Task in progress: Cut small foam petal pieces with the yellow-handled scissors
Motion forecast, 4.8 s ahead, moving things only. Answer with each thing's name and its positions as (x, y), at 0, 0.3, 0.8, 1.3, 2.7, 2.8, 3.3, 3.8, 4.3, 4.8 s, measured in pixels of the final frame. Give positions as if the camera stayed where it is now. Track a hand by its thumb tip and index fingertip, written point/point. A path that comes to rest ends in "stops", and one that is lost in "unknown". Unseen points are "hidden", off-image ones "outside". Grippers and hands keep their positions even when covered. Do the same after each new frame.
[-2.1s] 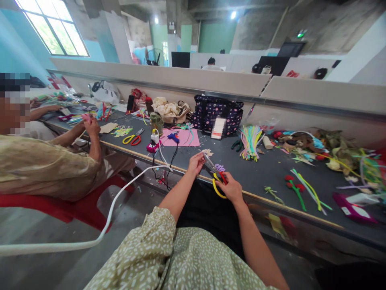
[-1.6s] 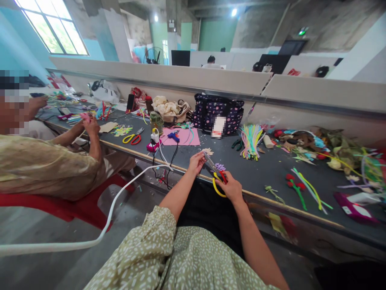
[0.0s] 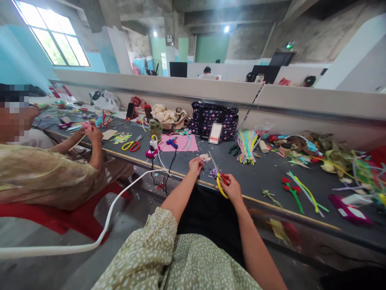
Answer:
scissors with yellow and red handles: (218, 176) (216, 177) (217, 179) (228, 171) (217, 181) stops
left hand: (203, 158)/(202, 159) (203, 156)/(202, 159) (210, 157)/(207, 160) (213, 165)/(212, 166) (205, 159)/(204, 159) stops
right hand: (219, 181)/(222, 177) (216, 181)/(221, 178) (218, 183)/(223, 175) (226, 175)/(230, 173) (218, 184)/(224, 177) stops

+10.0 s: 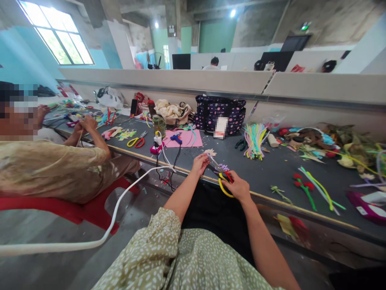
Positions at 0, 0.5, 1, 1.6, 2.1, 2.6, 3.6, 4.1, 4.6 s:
left hand: (209, 157)/(207, 155) (209, 156)/(207, 155) (209, 156)/(207, 155) (209, 156)/(207, 155) (209, 156)/(207, 155) (208, 156)/(207, 155) (207, 155)/(207, 154) (213, 166)/(212, 165) (205, 155)/(205, 156)

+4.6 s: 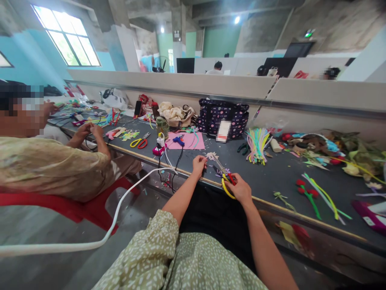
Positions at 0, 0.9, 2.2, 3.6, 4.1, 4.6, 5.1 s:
small purple foam petal piece: hidden hidden (217, 167) (207, 159) stops
left hand: (208, 158)/(207, 159) (211, 167)/(211, 166) (217, 168)/(216, 167) (209, 157)/(207, 157) stops

